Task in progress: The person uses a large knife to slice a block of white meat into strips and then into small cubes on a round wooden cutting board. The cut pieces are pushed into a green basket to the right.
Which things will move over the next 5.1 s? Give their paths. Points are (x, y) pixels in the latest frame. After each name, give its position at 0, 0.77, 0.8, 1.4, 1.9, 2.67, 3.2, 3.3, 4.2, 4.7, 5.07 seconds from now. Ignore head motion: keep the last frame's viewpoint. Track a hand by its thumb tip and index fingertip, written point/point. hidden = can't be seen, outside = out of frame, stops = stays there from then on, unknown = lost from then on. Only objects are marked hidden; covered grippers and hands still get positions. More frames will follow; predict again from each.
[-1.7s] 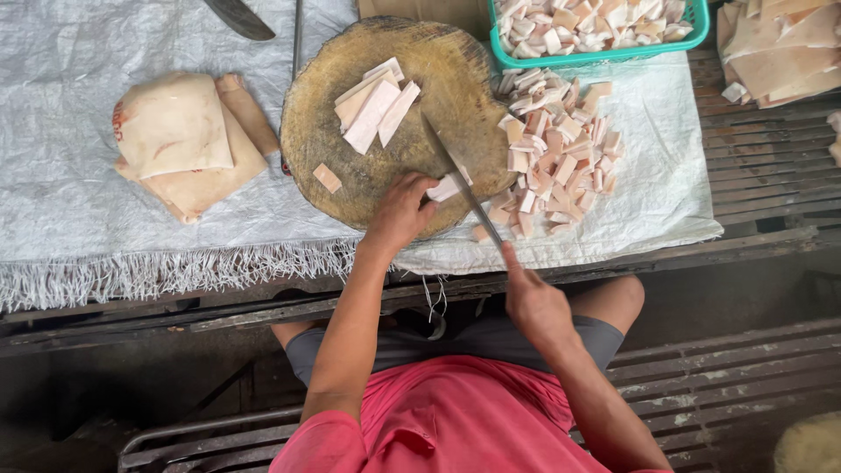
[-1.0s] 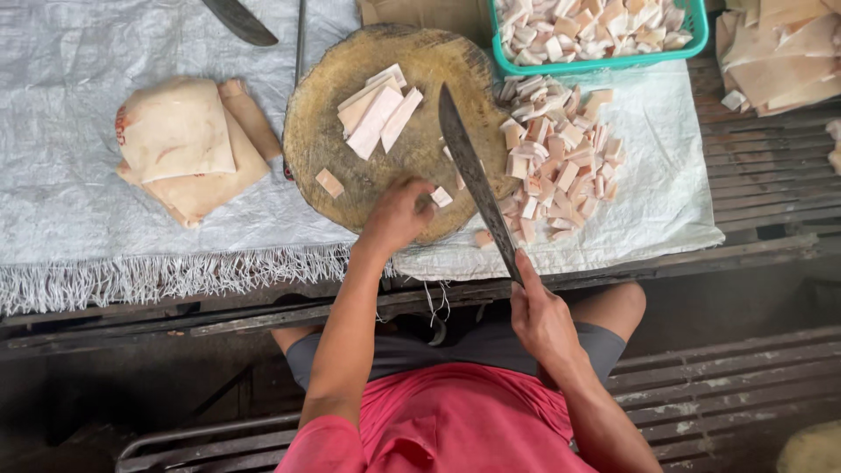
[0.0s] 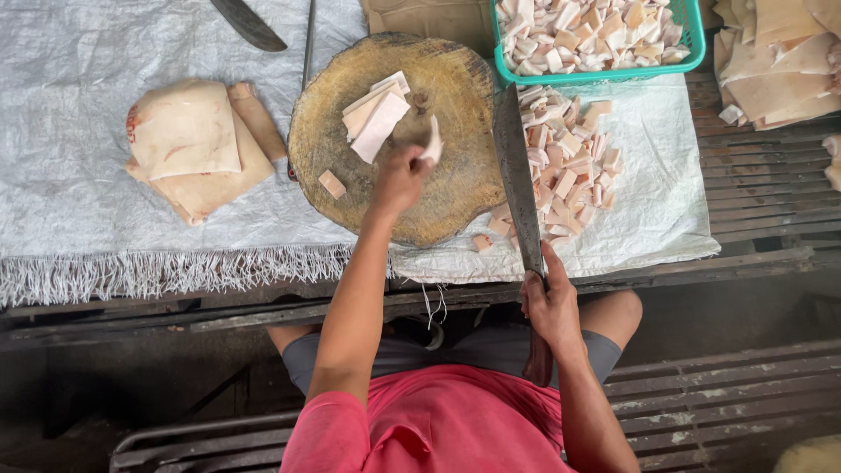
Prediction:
large knife with wooden handle: (524, 218) (477, 211) (476, 209) (480, 204) (475, 214) (525, 209) (498, 213) (491, 210) (524, 181) (504, 177) (492, 186)
narrow white meat strip: (432, 142) (446, 192) (445, 191) (438, 202) (439, 198) hidden hidden hidden hidden hidden hidden
wide white meat strip: (380, 127) (380, 127) (380, 127) (380, 127) (380, 127) (417, 152) (417, 202) (435, 199) (436, 203) stops
left hand: (431, 163)/(428, 162) (424, 201)/(418, 192) (424, 202)/(418, 194) (432, 205)/(424, 202) (417, 210)/(413, 196) (414, 172)/(412, 166) (403, 213)/(403, 189) (415, 210)/(418, 189) (419, 205)/(416, 196) (425, 206)/(420, 200) (428, 204)/(420, 199)
right hand: (531, 276)/(543, 240) (512, 286)/(513, 246) (512, 285)/(514, 245) (513, 290)/(515, 247) (505, 296)/(513, 255) (540, 272)/(550, 237) (519, 289)/(527, 248) (517, 286)/(523, 247) (530, 281)/(549, 250) (520, 285)/(538, 257) (522, 293)/(532, 257)

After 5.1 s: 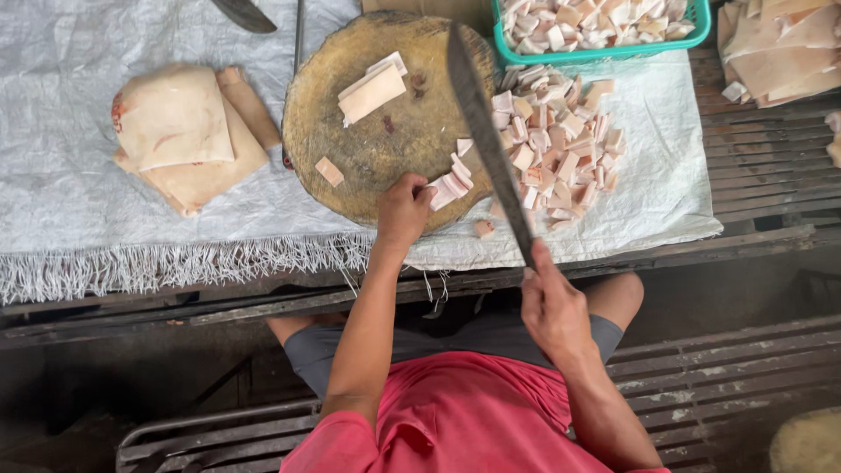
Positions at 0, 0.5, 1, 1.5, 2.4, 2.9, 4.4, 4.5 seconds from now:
large knife with wooden handle: (499, 171) (492, 197) (524, 178) (524, 199) (480, 192) (472, 193) (520, 175) (525, 171)
pale meat strip with skin: (372, 95) (372, 95) (387, 85) (393, 98) (433, 189) (430, 194) hidden hidden
left hand: (433, 189)/(424, 184) (422, 176)/(419, 164) (380, 107)/(358, 70) (394, 119)/(394, 110) (419, 211)/(411, 185) (422, 211)/(414, 191) (380, 105)/(354, 71) (381, 106)/(357, 73)
right hand: (530, 279)/(541, 243) (518, 283)/(527, 242) (540, 242)/(559, 208) (535, 259)/(548, 224) (521, 271)/(521, 230) (511, 271)/(514, 231) (540, 244)/(555, 209) (543, 243)/(558, 209)

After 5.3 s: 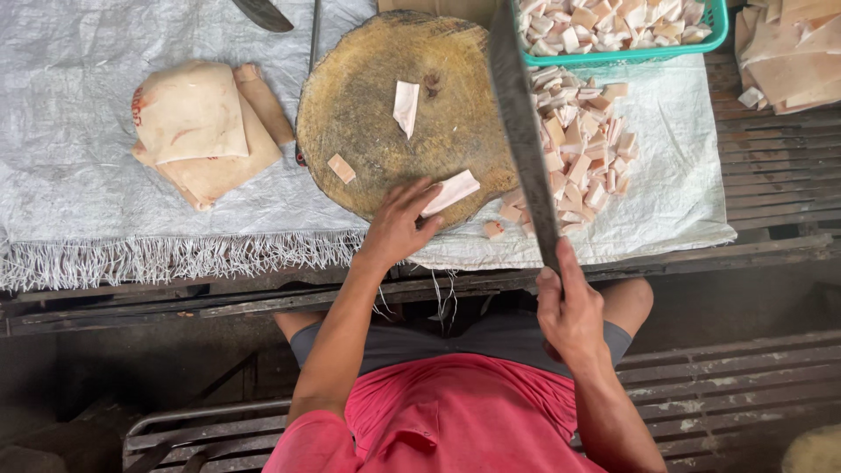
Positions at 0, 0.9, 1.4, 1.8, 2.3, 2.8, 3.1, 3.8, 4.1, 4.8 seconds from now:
large knife with wooden handle: (534, 176) (483, 185) (485, 184) (464, 209) (476, 222) (512, 188) (536, 164) (468, 205) (478, 216) (449, 173)
pointed white meat strip: (406, 106) (406, 106) (406, 106) (406, 106) (406, 106) (456, 183) (454, 185) (449, 192) (444, 199) hidden
left hand: (440, 218)/(435, 189) (437, 214)/(428, 194) (439, 215)/(427, 196) (433, 226)/(435, 209) (388, 126)/(367, 113) (456, 205)/(448, 177) (443, 207)/(435, 190) (439, 210)/(434, 201) (422, 205)/(414, 198) (364, 167)/(358, 156)
right hand: (548, 276)/(566, 241) (521, 275)/(526, 234) (523, 284)/(531, 245) (502, 284)/(507, 243) (516, 291)/(521, 255) (537, 268)/(545, 231) (544, 274)/(565, 245) (509, 288)/(509, 249) (520, 303)/(523, 265) (461, 226)/(464, 189)

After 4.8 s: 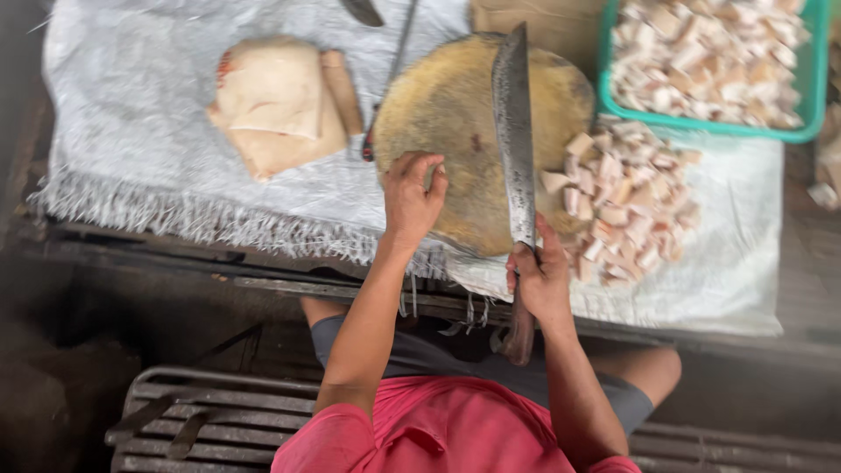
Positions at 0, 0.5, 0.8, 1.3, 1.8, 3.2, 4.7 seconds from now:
large knife with wooden handle: (520, 194) (340, 157) (319, 150) (313, 132) (383, 114) (568, 235) (537, 237)
sheet of pale pork skin: (269, 87) (269, 87) (272, 103) (271, 89) (262, 64) (485, 148) (485, 180)
left hand: (441, 170)/(438, 160) (278, 137)/(243, 123) (283, 125)/(245, 124) (262, 110)/(249, 114) (303, 79)/(295, 52) (460, 153)/(427, 143) (461, 223)/(451, 196)
right hand: (520, 248)/(530, 213) (351, 194)/(354, 164) (329, 183)/(330, 153) (321, 164)/(329, 134) (393, 172)/(403, 131) (566, 302)/(585, 267) (562, 319)/(570, 283)

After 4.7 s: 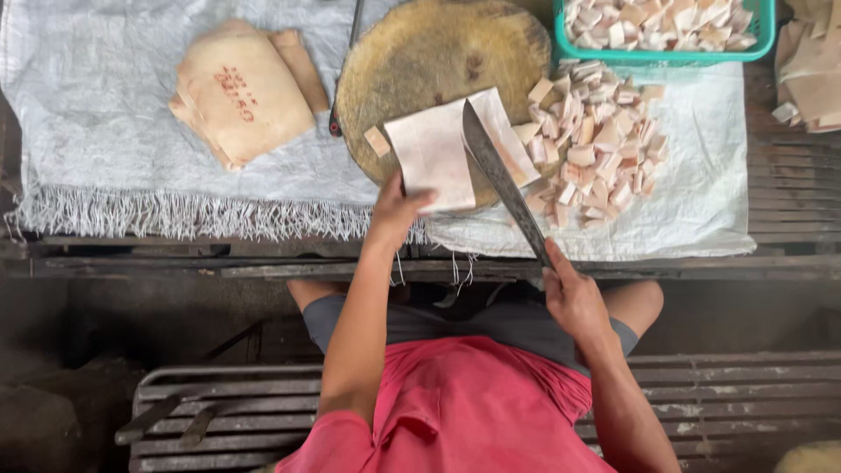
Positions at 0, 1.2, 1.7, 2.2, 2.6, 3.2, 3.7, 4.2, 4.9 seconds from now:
large knife with wooden handle: (514, 202) (502, 178) (550, 184) (550, 183) (525, 159) (516, 165) (623, 134) (517, 156) (521, 150)
sheet of pale pork skin: (453, 151) (438, 179) (388, 99) stops
rectangular slab of pork skin: hidden (514, 151) (514, 151) (495, 159) (468, 167) (462, 171) (481, 163) (469, 168) (479, 166)
left hand: (435, 198)/(423, 173) (430, 214)/(420, 173) (457, 144)/(420, 98) (475, 153)/(459, 129) (441, 179)/(428, 174) (444, 181)/(429, 178) (457, 175)/(436, 163) (452, 176)/(437, 179) (461, 179)/(446, 177)
right hand: (548, 281)/(551, 244) (524, 255)/(533, 213) (549, 250)/(570, 212) (550, 249)/(571, 212) (547, 251)/(561, 212) (538, 244)/(546, 202) (587, 249)/(627, 223) (541, 250)/(551, 207) (545, 249)/(557, 207)

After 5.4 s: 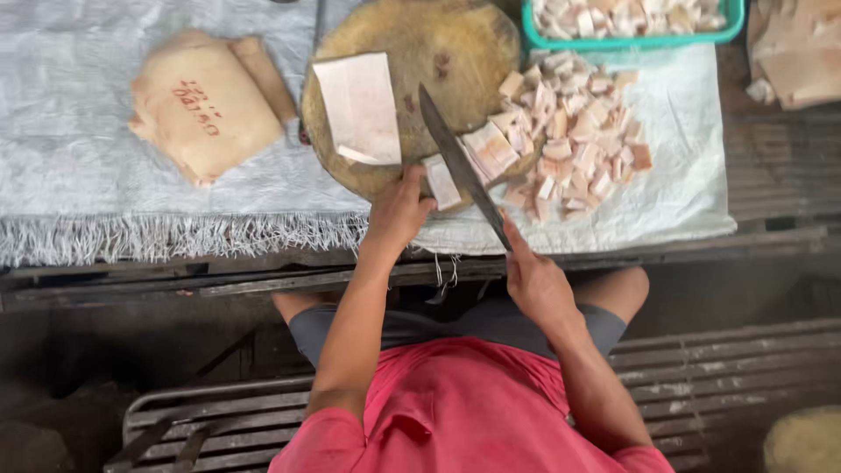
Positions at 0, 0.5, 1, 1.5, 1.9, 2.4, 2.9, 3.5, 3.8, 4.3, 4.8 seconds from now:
large knife with wooden handle: (473, 188) (566, 193) (539, 193) (514, 186) (485, 185) (463, 185) (519, 202) (502, 177) (478, 179) (652, 153) (498, 173)
sheet of pale pork skin: (357, 109) (357, 109) (357, 109) (357, 109) (357, 109) (372, 136) (412, 179) (445, 174) (436, 178) (448, 185) (437, 193)
rectangular slab of pork skin: (467, 164) (485, 178) (474, 199) (445, 106) (378, 48) (372, 53) stops
left hand: (432, 212)/(421, 184) (443, 223)/(508, 162) (445, 216)/(468, 180) (438, 138)/(431, 98) (397, 81)/(353, 34) (367, 123)/(351, 126) (419, 146)/(410, 136) (426, 181)/(423, 157) (414, 168)/(411, 147) (421, 189)/(402, 163) (417, 190)/(403, 172)
right hand: (510, 268)/(511, 227) (560, 252)/(583, 214) (534, 247)/(555, 212) (512, 238)/(531, 203) (489, 235)/(504, 196) (469, 236)/(481, 196) (518, 260)/(538, 220) (526, 268)/(535, 230) (517, 264)/(518, 226) (554, 258)/(573, 233) (521, 264)/(530, 226)

